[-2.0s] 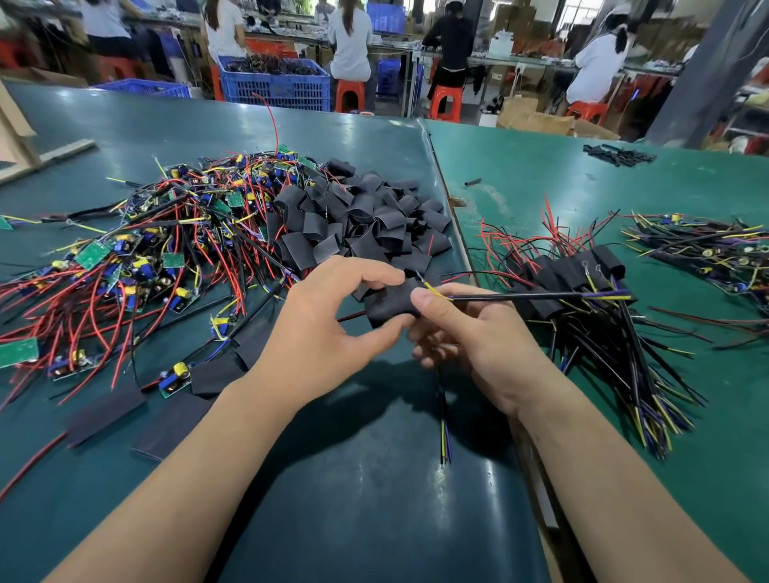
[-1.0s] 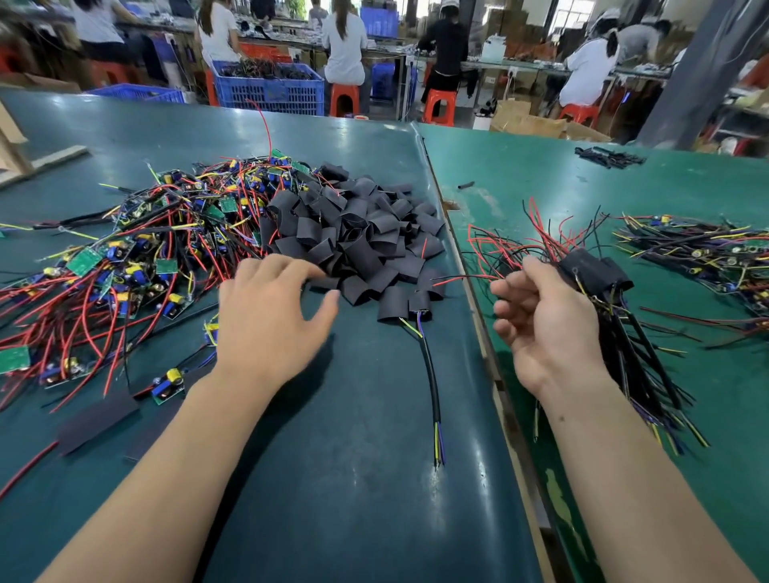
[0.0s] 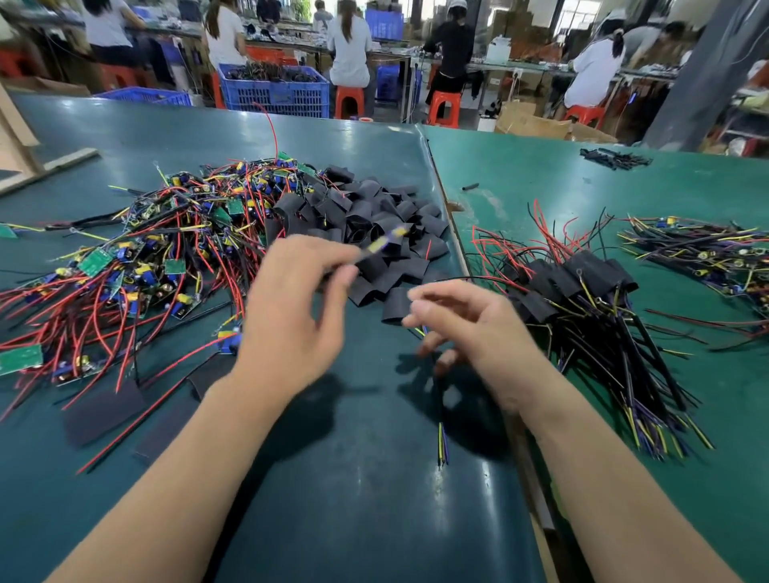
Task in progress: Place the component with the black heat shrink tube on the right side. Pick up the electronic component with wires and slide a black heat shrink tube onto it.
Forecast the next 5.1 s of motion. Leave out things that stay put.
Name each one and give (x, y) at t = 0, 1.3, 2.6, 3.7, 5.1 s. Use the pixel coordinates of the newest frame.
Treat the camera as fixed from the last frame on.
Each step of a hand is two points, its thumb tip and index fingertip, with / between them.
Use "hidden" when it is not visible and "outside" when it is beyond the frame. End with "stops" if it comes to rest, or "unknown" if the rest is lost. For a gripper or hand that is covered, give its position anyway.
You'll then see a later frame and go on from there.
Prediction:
small circuit board with wires: (384, 242) (505, 270) (508, 284) (505, 278) (520, 270)
black heat shrink tube: hidden hidden (307, 325) (339, 311) (347, 284)
left hand: (346, 265)/(356, 252) (353, 305)/(333, 252) (322, 329)/(329, 308) (343, 322)/(353, 297) (357, 296)/(345, 252)
right hand: (411, 306)/(412, 302) (499, 257)/(508, 254) (468, 274)/(469, 273) (475, 265)/(475, 264) (484, 253)/(487, 248)

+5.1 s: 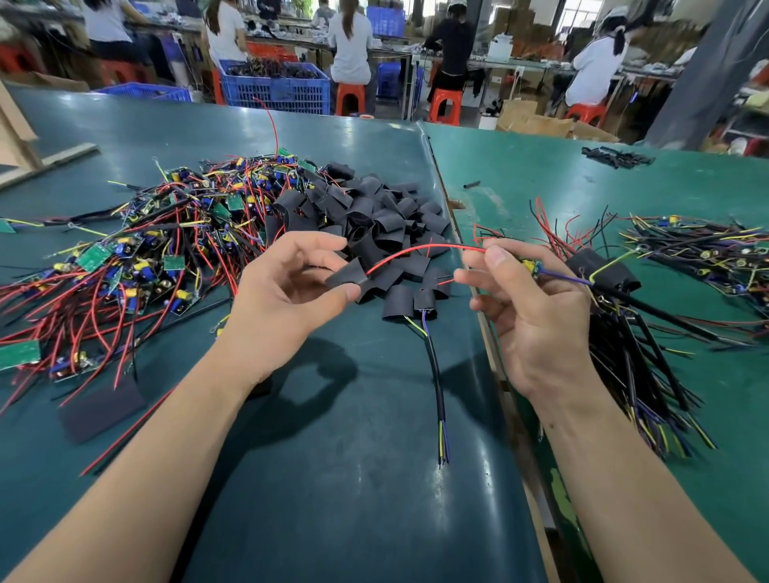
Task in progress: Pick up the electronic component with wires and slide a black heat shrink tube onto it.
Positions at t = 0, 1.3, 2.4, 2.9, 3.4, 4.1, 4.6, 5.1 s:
small circuit board with wires: (524, 267) (516, 272) (501, 284) (502, 286) (510, 282) (509, 281) (506, 282) (457, 293)
black heat shrink tube: (347, 280) (345, 287) (356, 301) (356, 310) (357, 299) (359, 301) (354, 294) (385, 302)
left hand: (357, 292)/(345, 248) (352, 305)/(342, 255) (359, 315)/(355, 261) (358, 322)/(363, 272) (346, 308)/(354, 267) (352, 309)/(359, 270) (344, 302)/(356, 268) (383, 323)/(377, 277)
right hand: (487, 250)/(490, 244) (492, 259)/(494, 264) (479, 266)/(479, 265) (477, 265)/(478, 266) (490, 261)/(490, 261) (489, 259)/(488, 260) (485, 263)/(489, 259) (443, 267)/(422, 286)

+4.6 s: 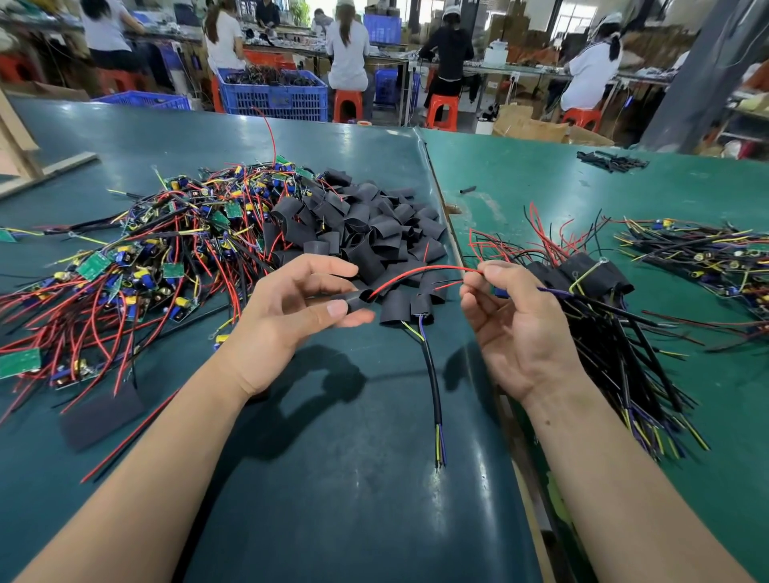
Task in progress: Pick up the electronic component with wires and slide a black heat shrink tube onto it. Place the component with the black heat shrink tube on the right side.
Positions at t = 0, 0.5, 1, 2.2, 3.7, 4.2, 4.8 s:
small circuit board with wires: (500, 287) (452, 298) (420, 302) (408, 307) (566, 271) (581, 278) (581, 278)
black heat shrink tube: (351, 301) (381, 308) (391, 309) (401, 307) (566, 271) (581, 278) (581, 278)
left hand: (341, 309)/(352, 274) (380, 329)/(373, 283) (391, 329)/(386, 289) (397, 318)/(383, 315) (357, 288)/(359, 287) (351, 287)/(356, 286) (350, 286)/(355, 286)
right hand: (479, 268)/(483, 265) (437, 273)/(417, 291) (432, 287)/(429, 283) (421, 307)/(422, 303) (551, 274)/(532, 282) (486, 313)/(490, 312) (516, 340)/(498, 336)

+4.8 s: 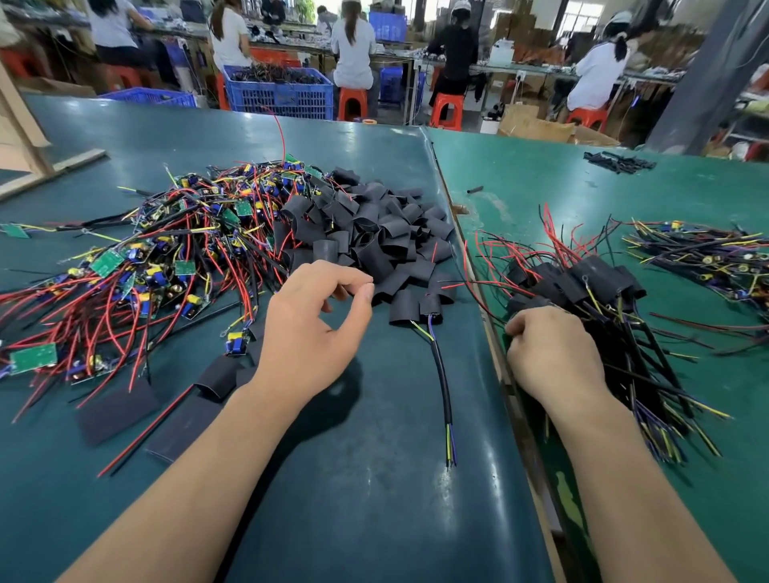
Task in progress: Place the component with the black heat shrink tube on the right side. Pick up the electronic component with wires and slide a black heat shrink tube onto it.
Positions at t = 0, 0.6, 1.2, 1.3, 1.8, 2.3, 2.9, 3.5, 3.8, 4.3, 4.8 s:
small circuit board with wires: hidden hidden hidden hidden hidden (246, 173) (460, 278) (459, 290) (471, 296) (490, 303) (527, 287)
black heat shrink tube: hidden hidden hidden hidden (339, 305) (339, 305) (339, 305) (342, 311) (345, 313) (346, 318) (363, 306)
left hand: (362, 286)/(367, 285) (283, 296)/(280, 292) (306, 286)/(312, 267) (296, 282)/(306, 277) (292, 273)/(282, 276) (256, 250)/(277, 234) (417, 345)/(449, 316) (322, 320)/(343, 288) (340, 319)/(345, 305) (354, 327)/(349, 303) (365, 320)/(357, 293)
right hand: (525, 341)/(507, 337) (470, 312)/(463, 312) (436, 325)/(432, 324) (441, 322)/(434, 323) (441, 321)/(434, 325) (455, 305)/(448, 304) (453, 291)/(483, 239) (474, 280)/(472, 277) (482, 280)/(484, 279) (461, 303)/(469, 294) (495, 277)/(512, 263)

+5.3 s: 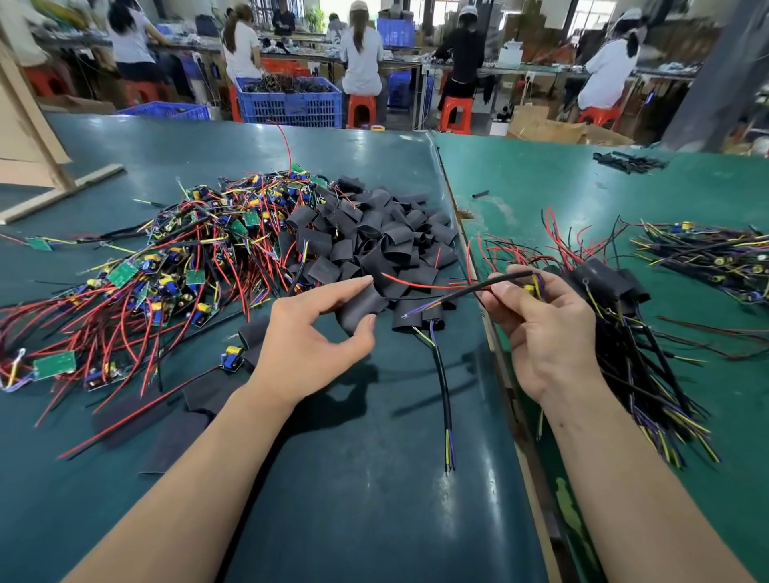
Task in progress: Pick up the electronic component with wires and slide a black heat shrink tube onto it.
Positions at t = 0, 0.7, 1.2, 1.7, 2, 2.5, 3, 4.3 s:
small circuit board with wires: (526, 292) (465, 313) (519, 306) (516, 303) (507, 307) (508, 313) (505, 313) (428, 319)
black heat shrink tube: (362, 308) (385, 332) (368, 315) (361, 303) (362, 310) (365, 314) (367, 317) (391, 330)
left hand: (368, 317)/(368, 277) (395, 350)/(398, 306) (376, 328)/(381, 290) (367, 317)/(367, 280) (369, 319)/(374, 279) (371, 322)/(376, 283) (378, 329)/(380, 291) (397, 345)/(400, 305)
right hand: (491, 286)/(508, 274) (468, 279)/(453, 291) (504, 271)/(499, 277) (505, 278)/(499, 276) (495, 285)/(492, 282) (495, 292)/(493, 289) (489, 283)/(487, 287) (444, 311)/(447, 306)

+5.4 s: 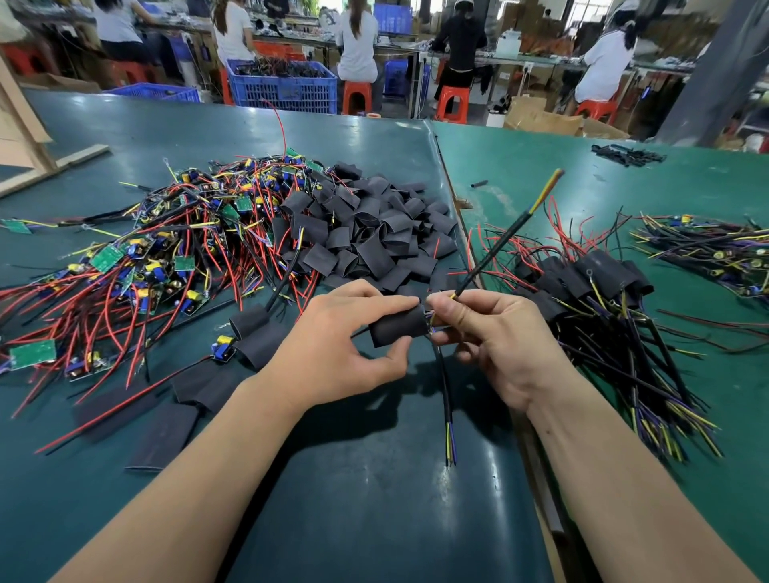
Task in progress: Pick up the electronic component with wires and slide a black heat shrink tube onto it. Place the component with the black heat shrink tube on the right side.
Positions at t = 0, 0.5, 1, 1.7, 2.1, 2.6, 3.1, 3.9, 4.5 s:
small circuit board with wires: (412, 321) (410, 323) (410, 323) (521, 270) (505, 287) (495, 316) hidden hidden hidden
black heat shrink tube: (398, 325) (398, 327) (403, 326) (521, 270) (505, 287) (495, 316) hidden hidden hidden
small circuit board with wires: (223, 347) (223, 347) (223, 347) (223, 347) (223, 347) (223, 347) (301, 321) (421, 281) (471, 304)
left hand: (404, 339)/(414, 298) (404, 338)/(414, 301) (407, 337)/(411, 270) (394, 301)/(385, 257) (382, 290)/(380, 260) (353, 278)/(350, 271) (291, 280)/(279, 281) (346, 287)/(356, 272) (327, 295)/(318, 295)
right hand: (430, 301)/(429, 301) (433, 311)/(429, 306) (432, 307)/(422, 313) (516, 274)/(506, 287) (509, 296)/(494, 302) (562, 259)/(534, 274) (509, 260)/(483, 292) (465, 272)/(454, 268) (517, 245)/(491, 248)

